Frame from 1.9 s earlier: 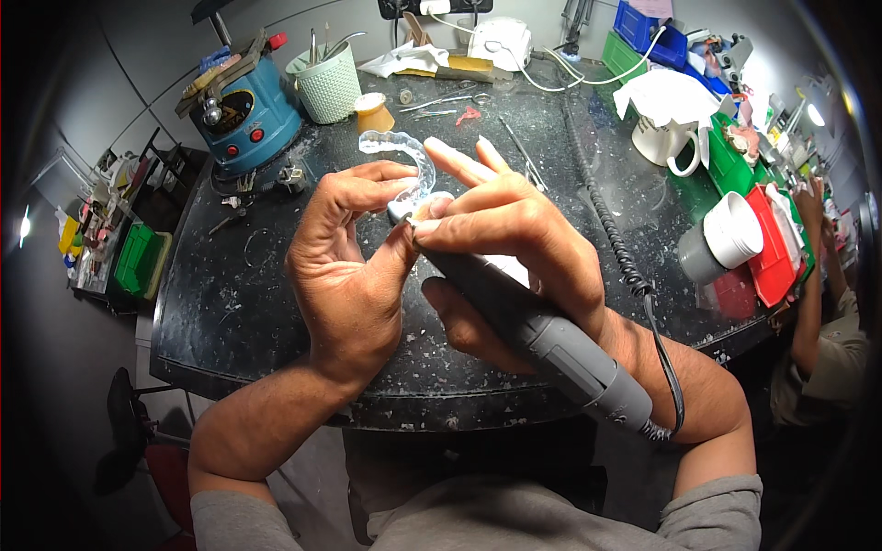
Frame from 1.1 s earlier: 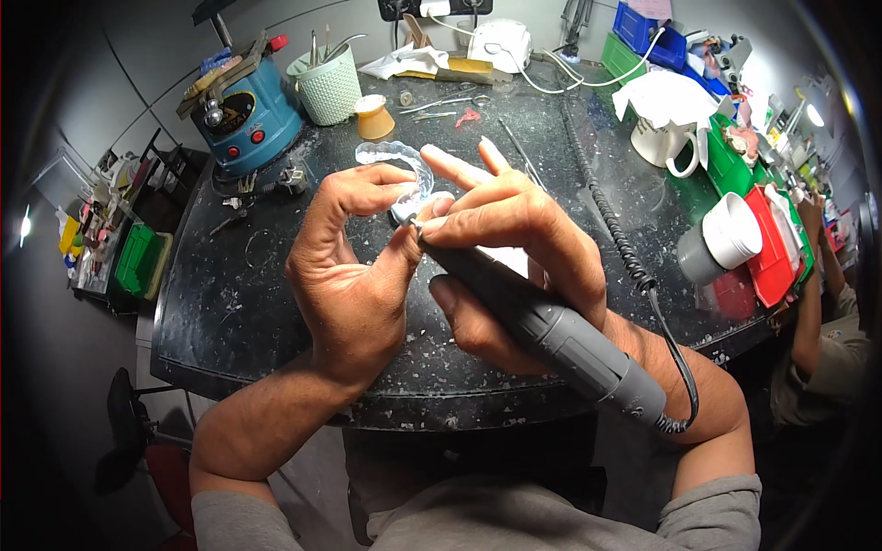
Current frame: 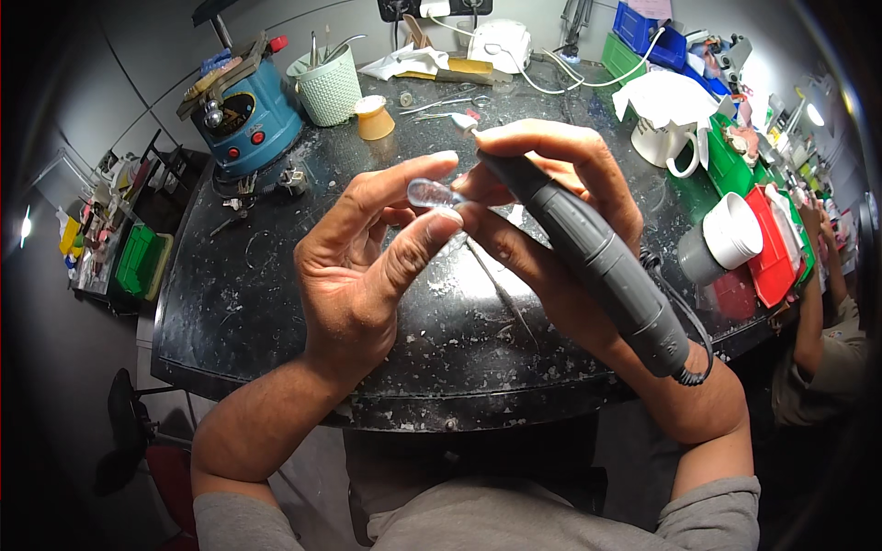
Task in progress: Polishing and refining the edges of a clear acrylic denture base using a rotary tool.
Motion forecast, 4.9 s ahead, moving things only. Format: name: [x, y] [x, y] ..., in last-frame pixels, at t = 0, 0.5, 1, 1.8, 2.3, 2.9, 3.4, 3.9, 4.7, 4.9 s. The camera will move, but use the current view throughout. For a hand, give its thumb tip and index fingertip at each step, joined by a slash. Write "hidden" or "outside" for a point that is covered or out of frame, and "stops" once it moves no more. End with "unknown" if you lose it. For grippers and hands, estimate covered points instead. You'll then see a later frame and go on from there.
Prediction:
clear acrylic dental tray: [438, 196] [430, 193] [430, 194] [417, 198] [419, 197] [412, 189] [414, 213] stops
gray rotary tool: [586, 248] [590, 247] [577, 288] [564, 311] [558, 310] [568, 296] [552, 304] [538, 329] [534, 333] [530, 337]
left hand: [445, 234]/[431, 158] [439, 228]/[437, 178] [438, 227]/[427, 167] [430, 224]/[426, 164] [428, 226]/[425, 170] [425, 211]/[409, 168] [427, 228]/[402, 189] stops
right hand: [463, 221]/[497, 130] [477, 214]/[495, 135] [474, 261]/[501, 187] [466, 264]/[483, 212] [455, 270]/[467, 226] [467, 261]/[487, 190] [453, 271]/[454, 207] [449, 285]/[438, 245] [443, 281]/[434, 248] [444, 281]/[432, 253]

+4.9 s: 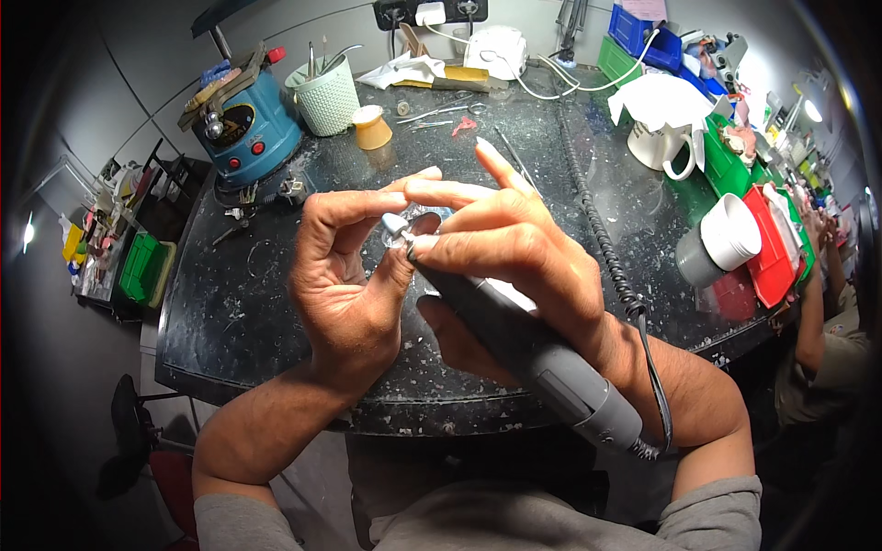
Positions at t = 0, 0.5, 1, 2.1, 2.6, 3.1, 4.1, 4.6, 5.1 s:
clear acrylic dental tray: [415, 218] [418, 217] [421, 216] [414, 199] [451, 182] [445, 186] [443, 187] [446, 183] [450, 183]
gray rotary tool: [524, 343] [525, 349] [530, 348] [578, 238] [601, 220] [586, 270] [572, 285] [577, 296] [571, 297]
left hand: [422, 242]/[396, 205] [420, 244]/[391, 204] [421, 243]/[389, 204] [413, 211]/[372, 172] [390, 203]/[421, 185] [399, 199]/[437, 171] [403, 206]/[434, 160] [405, 213]/[433, 159] [415, 217]/[440, 160]
right hand: [441, 289]/[427, 262] [433, 295]/[421, 274] [441, 290]/[431, 267] [461, 213]/[462, 169] [487, 181]/[488, 142] [492, 226]/[482, 172] [481, 240]/[477, 196] [476, 242]/[475, 209] [476, 237]/[477, 201]

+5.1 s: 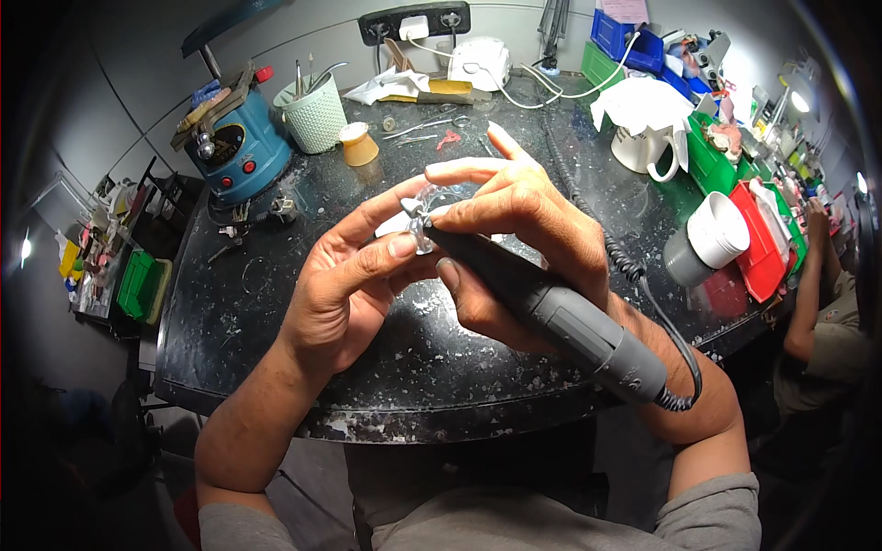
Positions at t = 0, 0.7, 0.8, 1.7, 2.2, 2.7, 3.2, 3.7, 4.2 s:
clear acrylic dental tray: [429, 200] [424, 196] [425, 195] [426, 215] [423, 215] [426, 216] [422, 214] [424, 194] [423, 232]
gray rotary tool: [547, 304] [561, 307] [556, 303] [548, 308] [547, 303] [548, 311] [543, 318] [596, 234] [558, 271]
left hand: [395, 234]/[419, 176] [399, 242]/[417, 178] [397, 241]/[416, 176] [408, 252]/[416, 181] [408, 253]/[413, 182] [413, 261]/[413, 183] [415, 266]/[408, 185] [413, 263]/[410, 184] [405, 230]/[435, 214]
right hand: [455, 250]/[450, 217] [467, 253]/[460, 230] [466, 251]/[458, 228] [462, 248]/[454, 220] [461, 247]/[454, 212] [462, 249]/[454, 221] [454, 260]/[452, 218] [479, 174]/[501, 123] [451, 225]/[447, 176]

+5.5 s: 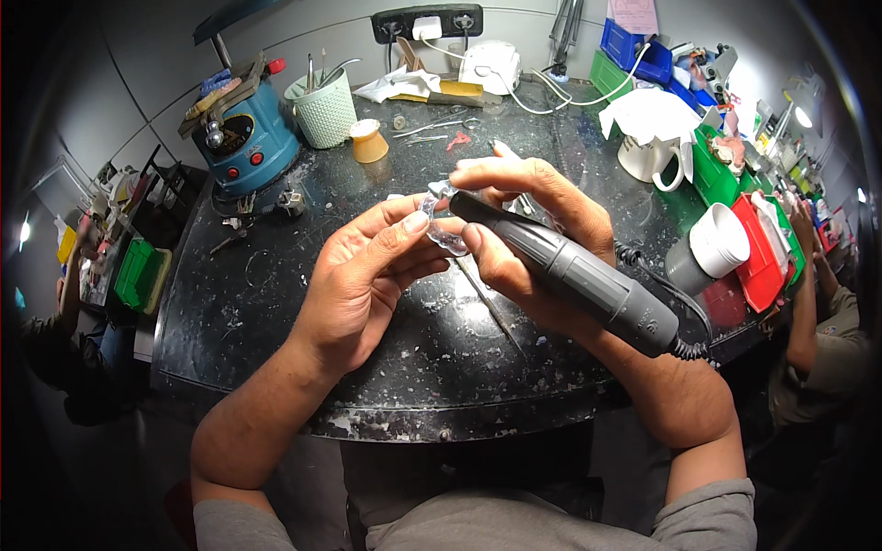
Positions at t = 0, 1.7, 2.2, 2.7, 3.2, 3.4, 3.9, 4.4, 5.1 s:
clear acrylic dental tray: [437, 220] [435, 200] [436, 198] [435, 201] [432, 211] stops
gray rotary tool: [565, 267] [556, 291] [554, 293] [567, 300] [566, 300] [563, 300] [564, 303] [556, 313] [552, 312]
left hand: [408, 217]/[437, 204] [415, 227]/[425, 185] [419, 231]/[428, 186] [425, 233]/[430, 187] [424, 235]/[429, 185] [424, 238]/[428, 187] [424, 242]/[424, 185] [426, 244]/[427, 188] [422, 240]/[430, 192]
right hand: [474, 231]/[468, 183] [476, 249]/[468, 202] [475, 250]/[468, 211] [479, 251]/[470, 219] [483, 249]/[476, 212] [483, 246]/[478, 201] [483, 251]/[475, 213] [481, 257]/[469, 218] [477, 258]/[468, 214]

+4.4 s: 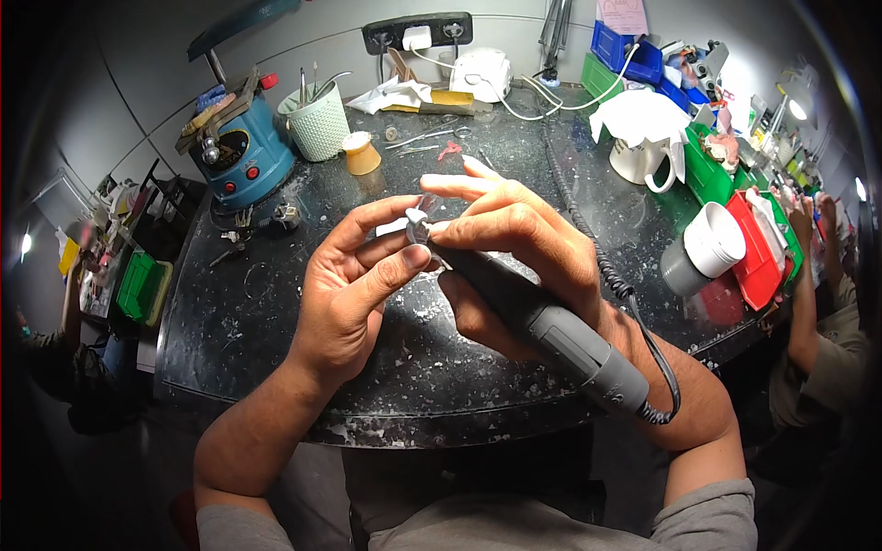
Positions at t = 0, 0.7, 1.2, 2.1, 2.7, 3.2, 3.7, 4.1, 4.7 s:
gray rotary tool: [540, 321] [536, 320] [540, 316] [545, 314] [549, 294] [551, 294] [570, 274] [572, 264] [568, 240]
left hand: [413, 256]/[414, 201] [410, 252]/[417, 205] [416, 261]/[416, 213] [417, 257]/[415, 213] [394, 240]/[387, 213] [402, 250]/[384, 215] [404, 259]/[387, 224] [392, 253]/[385, 222] [377, 240]/[399, 199]
right hand: [466, 267]/[450, 230] [462, 269]/[448, 227] [464, 272]/[447, 230] [467, 260]/[457, 220] [463, 255]/[454, 215] [464, 263]/[452, 224] [460, 227]/[469, 162] [450, 240]/[457, 182] [450, 224]/[458, 177]

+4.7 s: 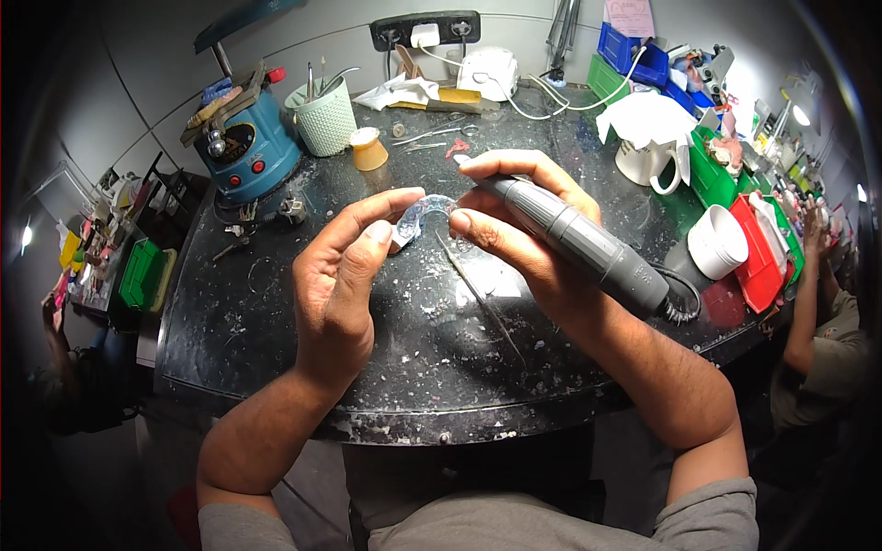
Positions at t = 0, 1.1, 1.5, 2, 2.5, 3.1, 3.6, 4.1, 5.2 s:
clear acrylic dental tray: [430, 205] [440, 210] [439, 198] [431, 211] [435, 226] [460, 190] [459, 200] [436, 235] [434, 246]
gray rotary tool: [577, 238] [572, 272] [566, 265] [570, 253] [557, 238] [566, 229] [564, 238] [543, 264] [524, 275]
white dental model: [398, 219] [398, 219] [398, 219] [398, 219] [398, 219] [398, 219] [399, 217] [436, 255] [449, 269]
left hand: [386, 236]/[409, 195] [414, 245]/[404, 209] [408, 232]/[403, 216] [414, 245]/[404, 222] [414, 248]/[401, 227] [408, 257]/[394, 194] [407, 231]/[393, 196] [394, 219]/[466, 229] [422, 251]/[462, 251]
right hand: [461, 221]/[469, 174] [469, 231]/[478, 168] [465, 226]/[471, 165] [455, 230]/[463, 179] [453, 234]/[449, 196] [484, 195]/[488, 151] [479, 202]/[476, 158] [464, 231]/[452, 190] [466, 249]/[443, 211]

